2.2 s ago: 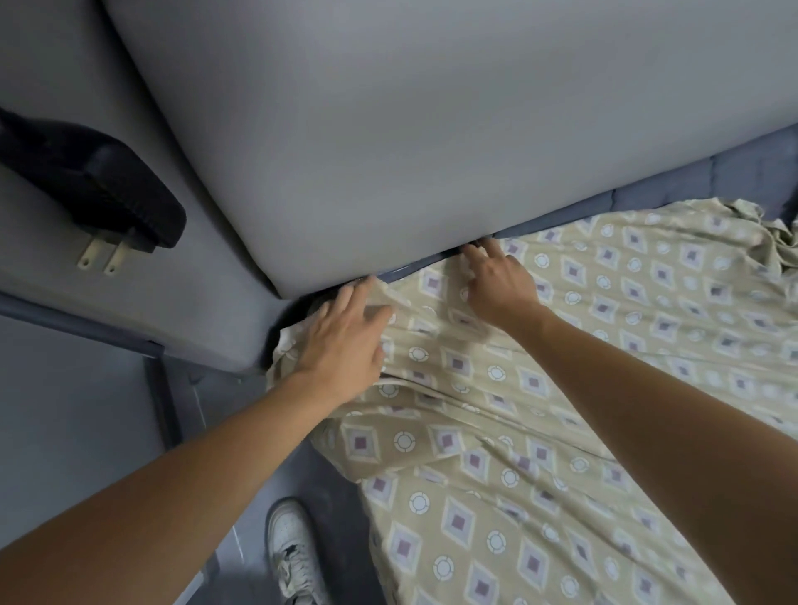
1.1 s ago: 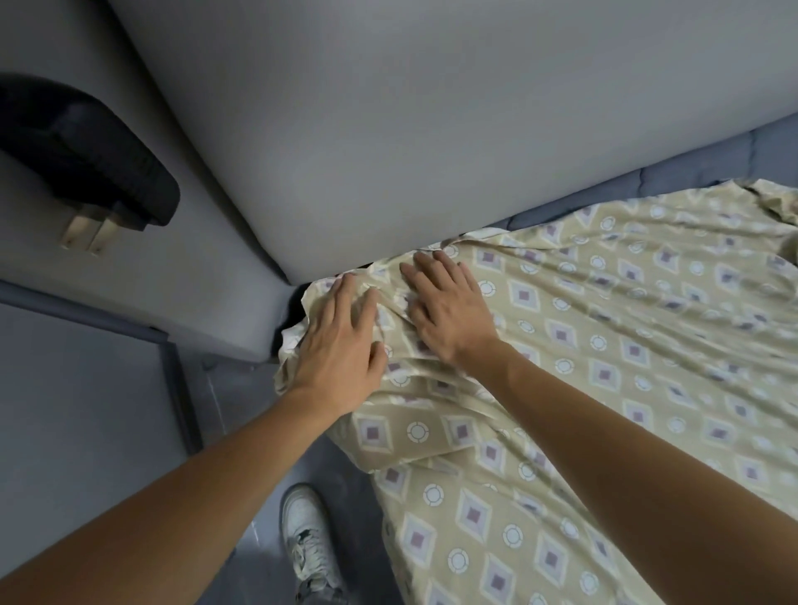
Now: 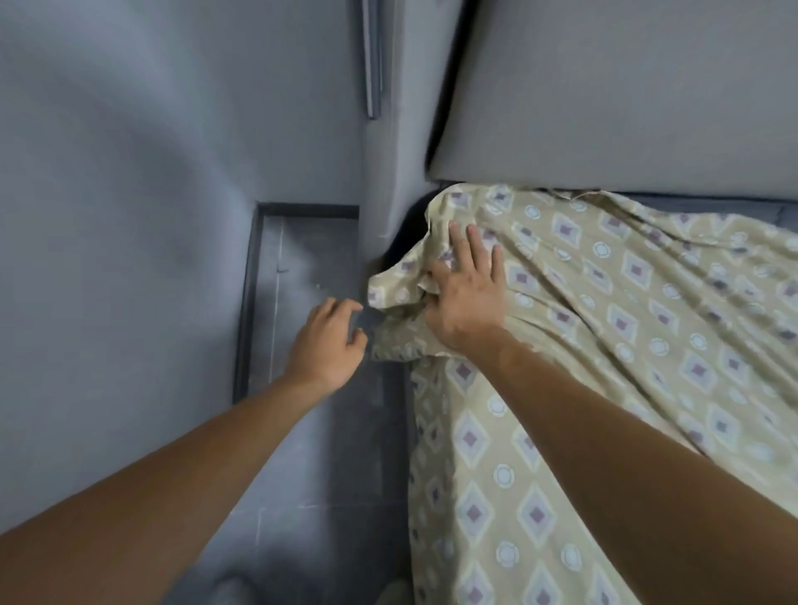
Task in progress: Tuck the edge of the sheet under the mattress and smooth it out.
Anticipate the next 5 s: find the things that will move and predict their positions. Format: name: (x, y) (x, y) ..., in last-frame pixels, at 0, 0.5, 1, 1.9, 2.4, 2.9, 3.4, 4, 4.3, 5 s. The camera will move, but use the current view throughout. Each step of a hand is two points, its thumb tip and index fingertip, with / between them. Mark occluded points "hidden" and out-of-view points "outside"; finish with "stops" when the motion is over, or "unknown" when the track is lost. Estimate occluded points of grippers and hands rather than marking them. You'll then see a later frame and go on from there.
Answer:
beige patterned bed sheet: (598, 374) (549, 344) (513, 359) (505, 359) (527, 361) (518, 371) (585, 460) (534, 513) (529, 514) (517, 504)
left hand: (356, 332)/(356, 309) (396, 297)/(393, 288) (365, 278)/(363, 289) (401, 290)/(396, 302) (398, 287)/(383, 285) (389, 290)/(385, 294) (443, 429)/(432, 418) (401, 420)/(406, 421) (379, 442)/(382, 445) (382, 462)/(368, 444)
right hand: (433, 297)/(430, 262) (417, 298)/(418, 267) (409, 270)/(408, 232) (427, 251)/(415, 248) (416, 251)/(424, 234) (416, 241)/(423, 227) (443, 411)/(438, 355) (423, 417)/(431, 368) (422, 432)/(419, 386) (440, 404)/(430, 395)

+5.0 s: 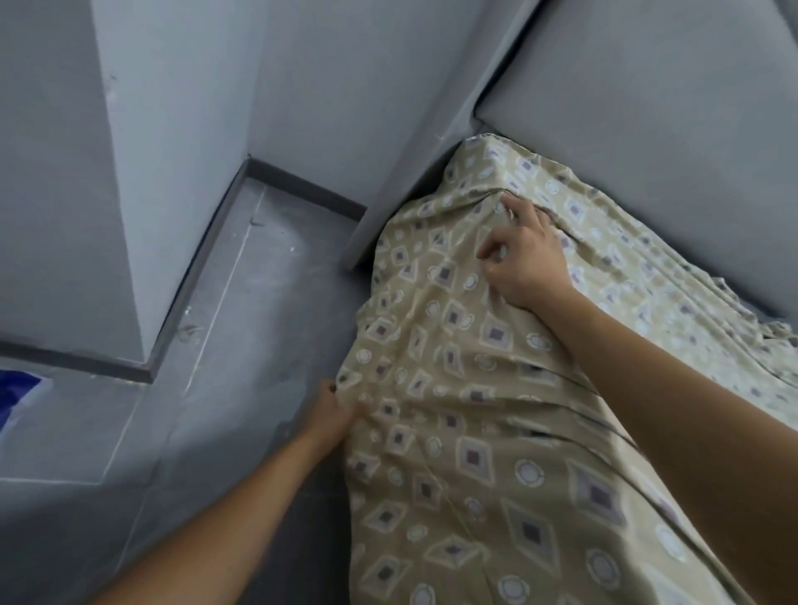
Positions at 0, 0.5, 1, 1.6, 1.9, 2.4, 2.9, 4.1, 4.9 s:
beige patterned bed sheet: (555, 387) (563, 398) (557, 401) (589, 435) (595, 443) (580, 432) (731, 467) outside outside
left hand: (370, 398)/(347, 387) (368, 401)/(355, 409) (347, 420)/(320, 396) (517, 408)/(487, 361) (482, 398)/(475, 403) (476, 387)/(469, 396) (512, 476)/(496, 484) outside outside
right hand: (491, 264)/(479, 260) (476, 296)/(468, 259) (481, 303)/(472, 262) (496, 307)/(494, 252) (525, 301)/(526, 274) (505, 301)/(504, 251) (543, 386)/(537, 323) outside/(611, 507) outside

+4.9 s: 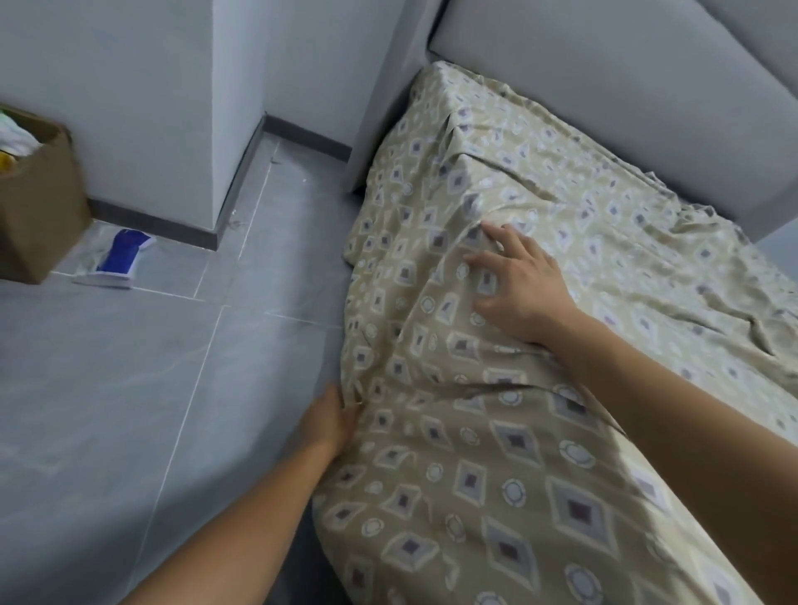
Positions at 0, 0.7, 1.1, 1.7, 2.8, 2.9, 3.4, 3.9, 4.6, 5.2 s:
beige patterned bed sheet: (549, 362) (594, 330) (654, 385) outside outside outside outside outside outside hidden
left hand: (356, 400)/(340, 398) (477, 369)/(449, 330) (486, 467)/(446, 439) outside outside outside outside outside outside unknown
right hand: (475, 297)/(462, 256) (475, 291)/(461, 257) (508, 335)/(495, 287) outside/(651, 553) outside outside outside outside outside unknown

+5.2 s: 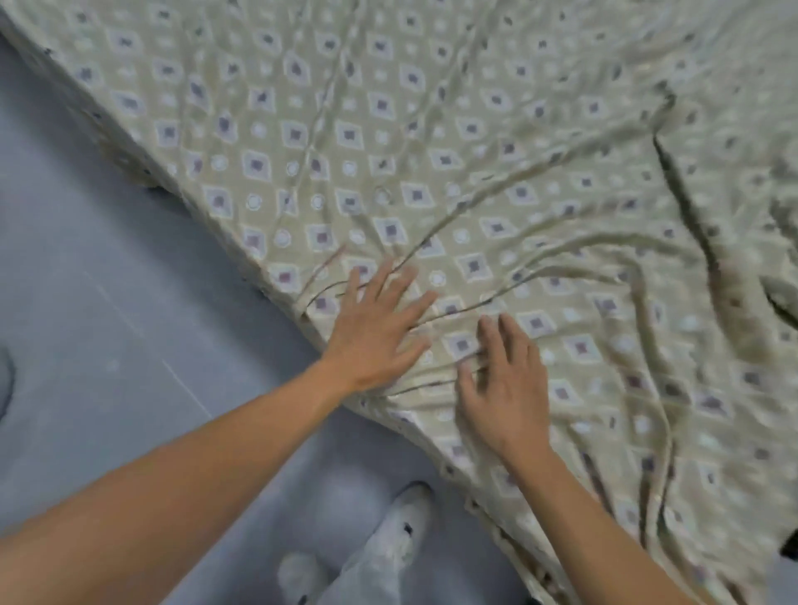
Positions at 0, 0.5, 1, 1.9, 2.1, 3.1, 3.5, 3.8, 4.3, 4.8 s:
beige patterned bed sheet: (499, 225) (549, 293) (600, 383) (573, 433) (564, 426) (573, 424) (593, 456) (613, 462) (627, 424) (529, 240)
left hand: (431, 336)/(434, 288) (526, 409)/(565, 371) (591, 564)/(645, 552) outside outside outside outside outside (612, 597)/(663, 601) (372, 338)/(402, 303)
right hand: (465, 364)/(488, 320) (574, 470)/(610, 448) (575, 598)/(599, 604) (509, 575)/(503, 565) (510, 568)/(503, 563) (482, 524)/(480, 548) (535, 551)/(546, 578) (570, 585)/(576, 591) outside (414, 407)/(442, 377)

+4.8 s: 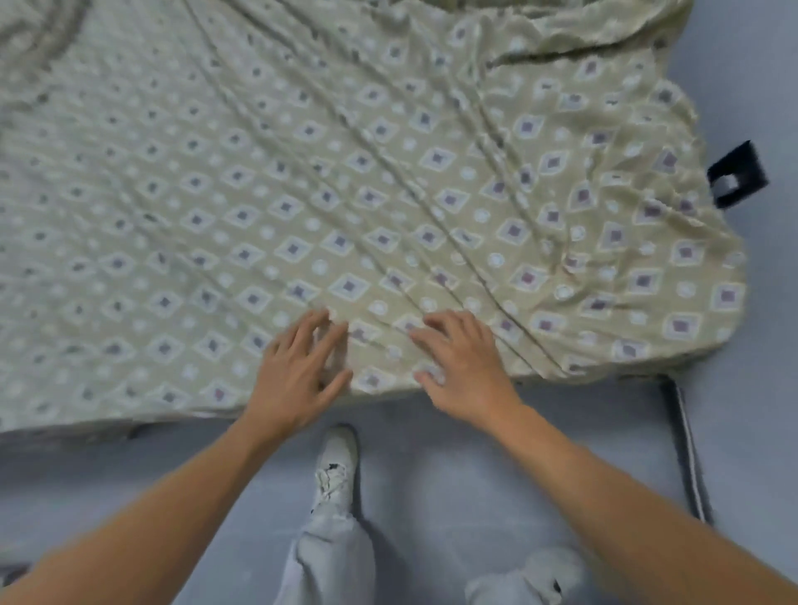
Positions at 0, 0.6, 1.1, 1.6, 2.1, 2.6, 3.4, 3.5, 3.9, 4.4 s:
beige patterned bed sheet: (362, 200) (190, 239) outside outside outside outside outside outside outside outside
left hand: (347, 369)/(341, 326) (196, 399)/(190, 381) outside outside outside outside outside outside outside outside
right hand: (422, 377)/(416, 339) (276, 394)/(264, 380) (3, 424)/outside outside outside outside outside outside outside outside

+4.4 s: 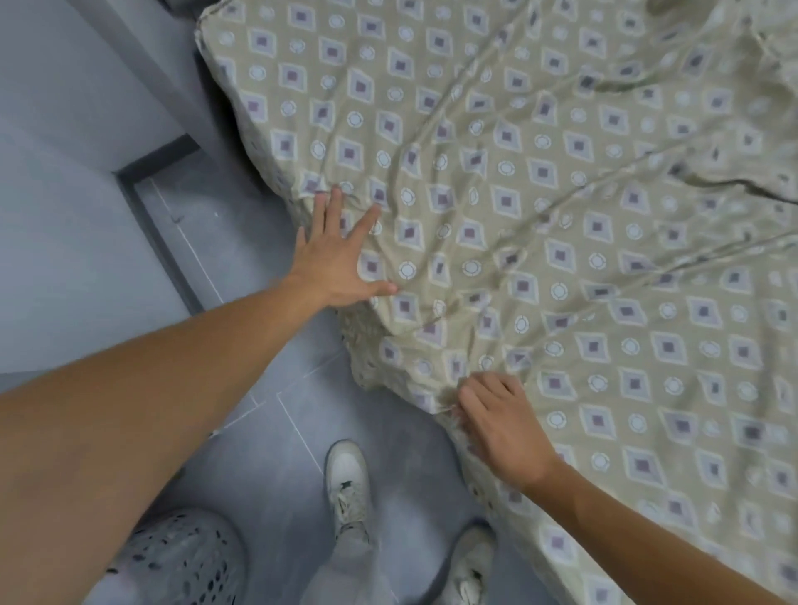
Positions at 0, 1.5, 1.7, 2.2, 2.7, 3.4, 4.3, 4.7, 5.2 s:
beige patterned bed sheet: (549, 243) (715, 420) (754, 451) outside outside outside outside outside outside
left hand: (400, 286)/(372, 203) (518, 422)/(513, 369) (586, 515)/(563, 462) (604, 539)/(576, 469) outside/(677, 599) outside outside outside outside
right hand: (473, 413)/(467, 412) outside outside outside outside outside outside outside outside

